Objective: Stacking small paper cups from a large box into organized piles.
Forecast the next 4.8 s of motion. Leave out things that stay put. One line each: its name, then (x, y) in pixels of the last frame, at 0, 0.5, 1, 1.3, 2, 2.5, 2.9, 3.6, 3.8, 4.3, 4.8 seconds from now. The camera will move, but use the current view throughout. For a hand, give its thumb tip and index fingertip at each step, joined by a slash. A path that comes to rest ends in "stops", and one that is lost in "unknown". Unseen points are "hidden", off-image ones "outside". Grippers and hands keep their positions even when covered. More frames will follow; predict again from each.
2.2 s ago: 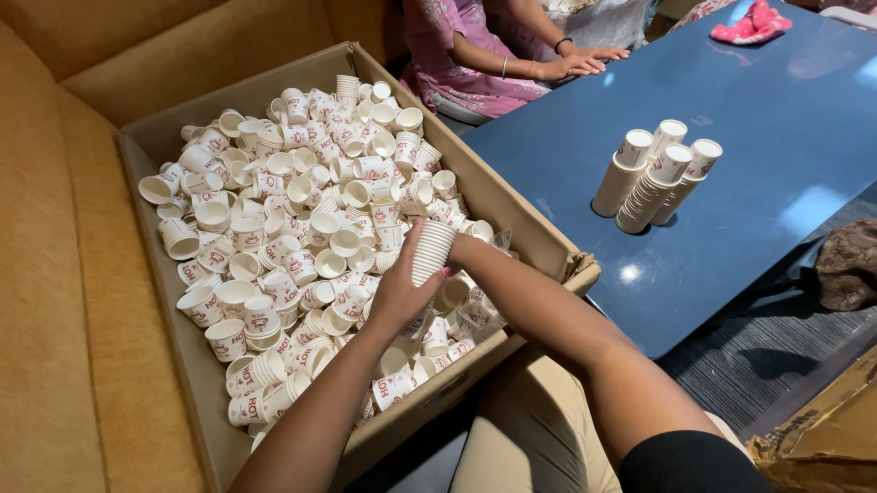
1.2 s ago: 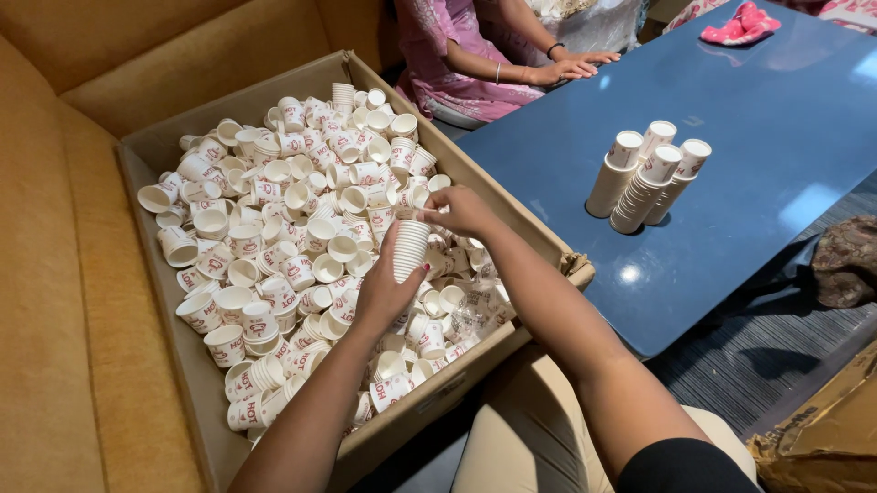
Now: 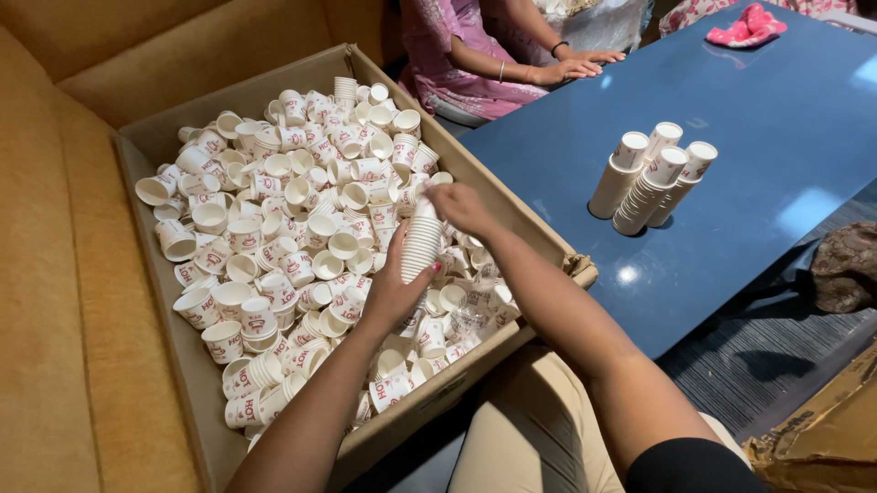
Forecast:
tall stack of paper cups: (418, 263) (411, 260) (428, 259) (427, 263) (412, 263) (420, 274) (430, 290) (429, 326) (442, 332) (666, 239) (674, 232)
left hand: (434, 270)/(403, 222) (427, 265)/(393, 221) (443, 272)/(416, 224) (446, 269)/(421, 226) (409, 246)/(414, 227) (425, 260)/(421, 238) (436, 285)/(425, 241) (421, 286)/(452, 295) (424, 277)/(461, 278) (500, 392)/(503, 315) (488, 390)/(499, 314)
right hand: (428, 187)/(433, 211) (421, 186)/(414, 222) (444, 263)/(433, 254) (461, 225)/(461, 219) (468, 229)/(467, 222) (463, 223)/(453, 215) (461, 229)/(447, 234) (427, 373)/(419, 279) (433, 359)/(428, 303) (639, 246)/(667, 238) (635, 241)/(688, 231)

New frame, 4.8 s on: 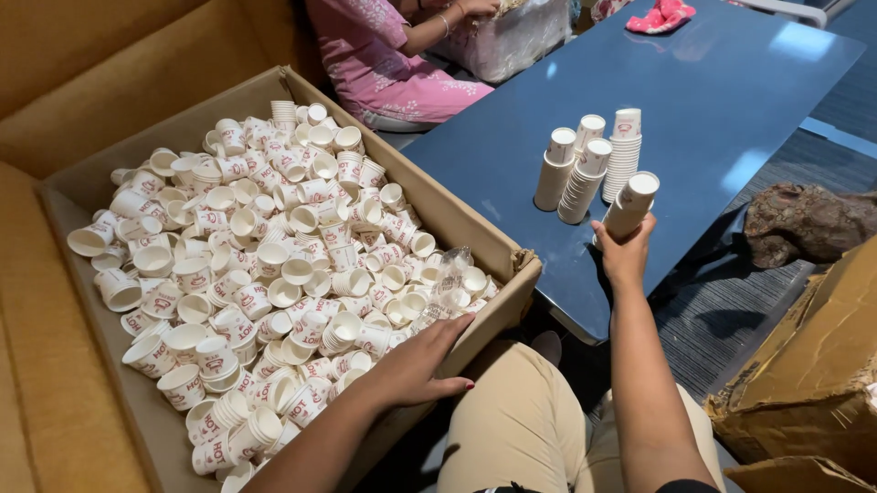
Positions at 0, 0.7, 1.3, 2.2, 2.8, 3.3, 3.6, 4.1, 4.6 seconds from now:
tall stack of paper cups: (626, 210) (621, 182) (614, 185) stops
tall stack of paper cups: (623, 155) (623, 155) (637, 121) (627, 163) (620, 161) (617, 141) stops
short stack of paper cups: hidden hidden hidden hidden hidden hidden hidden (356, 285) (337, 269)
left hand: (469, 387)/(470, 311) (473, 383)/(475, 309) (450, 357)/(464, 327) (461, 370)/(458, 315) (462, 374)/(461, 323) (336, 274)/(328, 252) (297, 265)/(286, 246) (373, 301)/(343, 248) (345, 297)/(309, 269)
right hand: (594, 222)/(641, 206) (603, 218)/(632, 182) (627, 143)/(639, 112) (602, 202)/(624, 175) (612, 217)/(608, 204) (562, 246)/(561, 238) (365, 345)/(357, 326) (385, 264)/(413, 254) (387, 263)/(395, 262)

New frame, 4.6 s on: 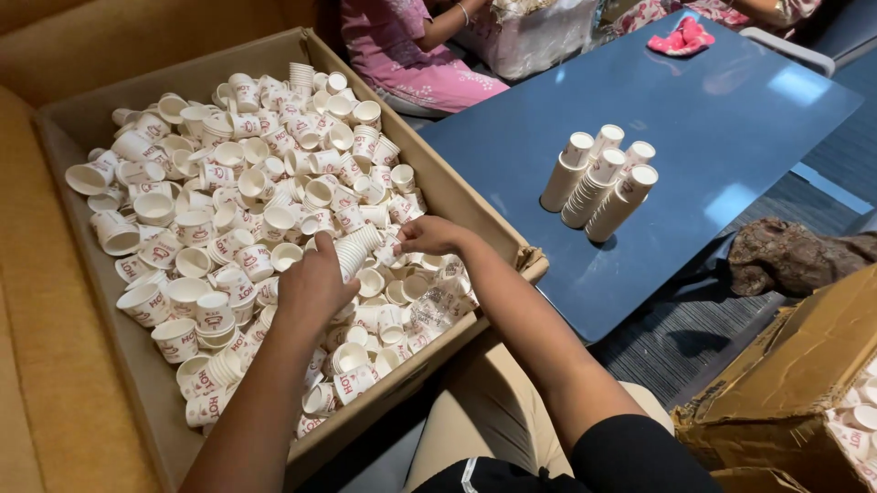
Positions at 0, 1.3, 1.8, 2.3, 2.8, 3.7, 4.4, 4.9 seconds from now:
short stack of paper cups: (349, 253) (356, 247) (358, 247) (375, 247) (378, 260) (326, 245) (342, 256) (366, 253)
left hand: (355, 283)/(322, 250) (340, 270)/(327, 242) (370, 256)/(350, 223) (393, 263)/(365, 215) (403, 277)/(388, 229) (327, 230)/(329, 227) (371, 257)/(360, 241) (394, 266)/(363, 236)
right hand: (396, 252)/(403, 252) (410, 199)/(417, 198) (387, 218)/(389, 220) (399, 228)/(396, 237) (385, 250)/(390, 263) (356, 247)/(369, 243) (333, 254)/(320, 242) (404, 230)/(404, 192)

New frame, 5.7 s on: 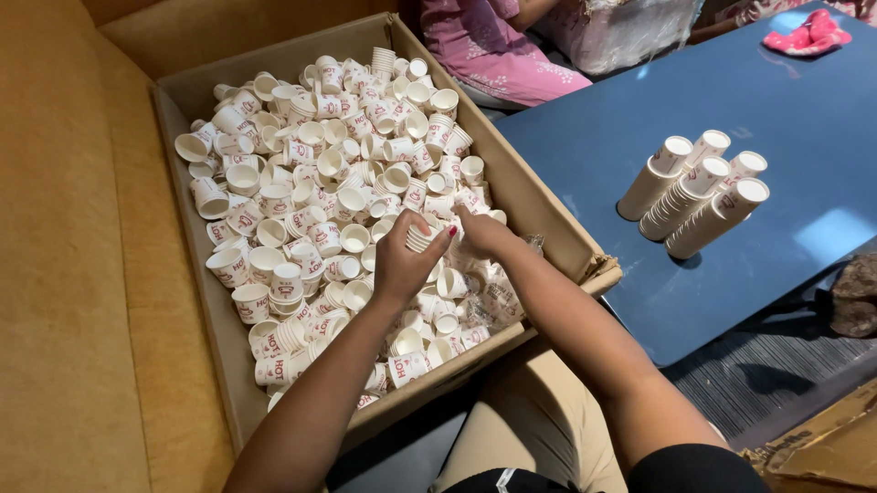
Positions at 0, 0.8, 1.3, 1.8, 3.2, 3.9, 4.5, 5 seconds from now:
left hand: (449, 235)/(422, 235) (447, 237)/(424, 217) (452, 237)/(425, 214) (456, 241)/(435, 218) (447, 236)/(421, 209) (453, 243)/(431, 209) (448, 256)/(429, 226) (448, 241)/(423, 210)
right hand: (462, 246)/(459, 203) (457, 192)/(475, 165) (466, 206)/(491, 167) (449, 175)/(453, 158) (463, 234)/(478, 204) (465, 249)/(464, 213) (419, 218)/(401, 201) (472, 261)/(466, 223)

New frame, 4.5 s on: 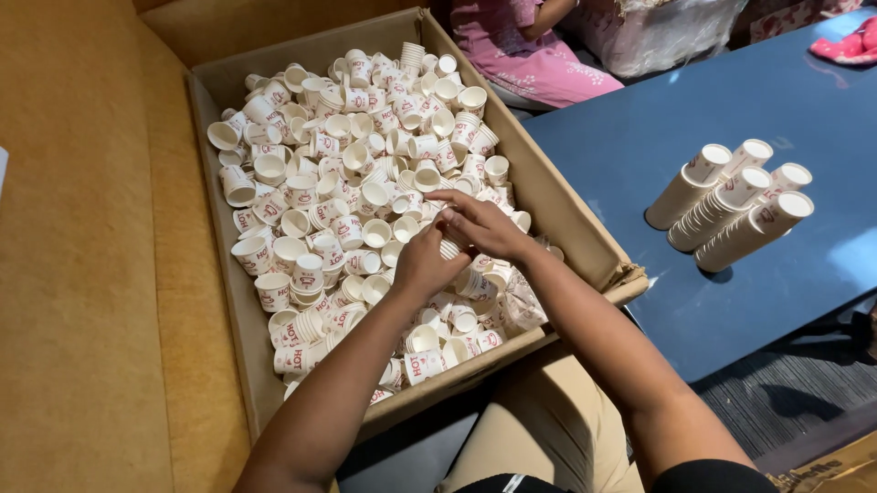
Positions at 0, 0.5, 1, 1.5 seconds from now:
left hand: (469, 254)/(452, 223) (471, 239)/(447, 206) (473, 257)/(437, 191) (469, 237)/(451, 204)
right hand: (443, 214)/(426, 196) (492, 261)/(488, 223) (464, 206)/(463, 186) (475, 253)/(481, 247)

